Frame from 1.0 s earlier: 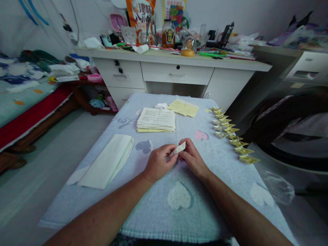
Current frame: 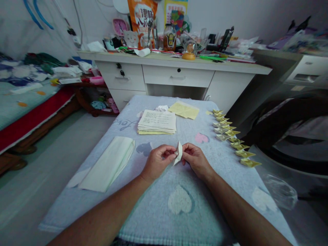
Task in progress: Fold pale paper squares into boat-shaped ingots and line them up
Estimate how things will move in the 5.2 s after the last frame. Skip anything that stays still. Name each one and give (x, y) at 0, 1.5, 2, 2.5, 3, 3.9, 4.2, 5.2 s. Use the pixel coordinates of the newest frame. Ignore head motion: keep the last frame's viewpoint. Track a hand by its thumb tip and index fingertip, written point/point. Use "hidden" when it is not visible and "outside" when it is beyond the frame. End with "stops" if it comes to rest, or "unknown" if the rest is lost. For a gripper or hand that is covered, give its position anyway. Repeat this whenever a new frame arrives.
pale folded paper ingot: (179, 153) (179, 154) (179, 156) (178, 152) (178, 152) (178, 157) (175, 157) (217, 140)
left hand: (175, 155)/(176, 151) (178, 157)/(176, 155) (176, 157)/(176, 154) (176, 156)/(175, 153) (174, 154)/(174, 154) (173, 156)/(176, 155) (167, 149)/(172, 149) (165, 152)/(170, 150)
right hand: (179, 153)/(181, 154) (180, 157)/(180, 157) (181, 156)/(179, 157) (182, 154)/(179, 156) (182, 155)/(179, 157) (184, 155)/(181, 149) (184, 158)/(184, 154) (229, 142)/(228, 145)

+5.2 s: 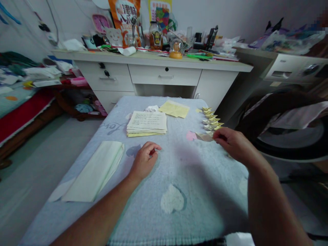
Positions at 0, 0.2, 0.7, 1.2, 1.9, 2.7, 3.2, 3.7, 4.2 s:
pale folded paper ingot: (205, 137) (215, 137) (215, 141) (216, 142) (213, 141) stops
left hand: (156, 153)/(161, 150) (156, 153)/(161, 151) (156, 153)/(161, 152) (156, 154)/(161, 153) (156, 154)/(161, 153) (152, 150)/(157, 149) (150, 148)/(154, 147) (151, 149)/(155, 148) (152, 146)/(152, 141)
right hand: (216, 139)/(215, 141) (226, 138)/(224, 140) (223, 139)/(222, 142) (223, 141)/(221, 141) (216, 142)/(216, 143) (180, 136)/(181, 134) (157, 130)/(157, 125) (159, 127)/(159, 130) (163, 127)/(162, 129)

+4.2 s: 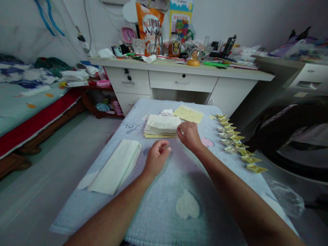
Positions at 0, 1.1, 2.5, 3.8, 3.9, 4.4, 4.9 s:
pale paper sheet with handwriting: (165, 123) (178, 157) (176, 156) (182, 155) (182, 155) (181, 155) (186, 157)
left hand: (169, 148)/(168, 144) (170, 150)/(164, 136) (172, 154)/(174, 152) (171, 156)/(170, 144) (171, 155)/(169, 144) (173, 154)/(171, 149) (177, 155)/(173, 152)
right hand: (179, 131)/(178, 132) (192, 153)/(190, 151) (192, 166)/(186, 167) (195, 159)/(197, 146) (195, 159)/(197, 146) (195, 159)/(196, 146) (201, 151)/(198, 155)

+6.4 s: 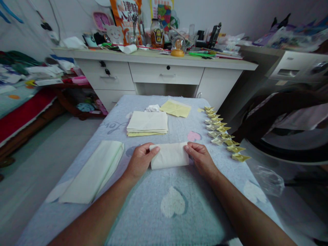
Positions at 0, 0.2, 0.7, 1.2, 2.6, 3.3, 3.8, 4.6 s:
left hand: (160, 149)/(158, 153) (160, 149)/(158, 153) (159, 149)/(158, 153) (160, 149)/(158, 154) (159, 152)/(160, 145) (179, 183)/(183, 169) (180, 197)/(184, 169) (155, 203)/(158, 177)

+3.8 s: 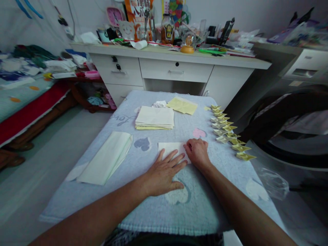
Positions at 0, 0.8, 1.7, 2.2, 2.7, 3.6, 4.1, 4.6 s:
pale paper sheet with handwriting: (173, 150) (173, 153) (173, 152) (174, 153) (174, 152) (178, 143) (177, 141) (176, 143)
left hand: (184, 189)/(188, 163) (160, 191)/(163, 168) (163, 184)/(166, 168) (158, 181)/(159, 171) (166, 156)/(160, 145) (168, 148)/(164, 136) (169, 149)/(168, 147) (162, 149)/(166, 148)
right hand: (185, 145)/(187, 148) (186, 145)/(187, 148) (171, 162)/(180, 147) (191, 161)/(193, 136) (182, 154)/(185, 137) (190, 141)/(193, 144) (187, 146)/(187, 144) (188, 153)/(184, 140)

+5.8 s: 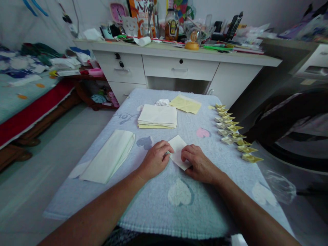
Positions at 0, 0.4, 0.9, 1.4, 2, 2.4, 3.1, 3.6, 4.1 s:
left hand: (168, 155)/(174, 155) (172, 163)/(175, 159) (173, 159)/(174, 160) (173, 158)/(173, 159) (173, 160)/(174, 156) (170, 156)/(174, 156) (174, 158)/(175, 156) (174, 158)/(182, 155) (174, 158)/(182, 155)
right hand: (188, 169)/(184, 164) (188, 168)/(187, 166) (186, 158)/(187, 161) (186, 156)/(189, 159) (186, 157)/(190, 159) (186, 157)/(190, 159) (186, 156)/(190, 159) (186, 156)/(189, 157) (179, 157)/(185, 148)

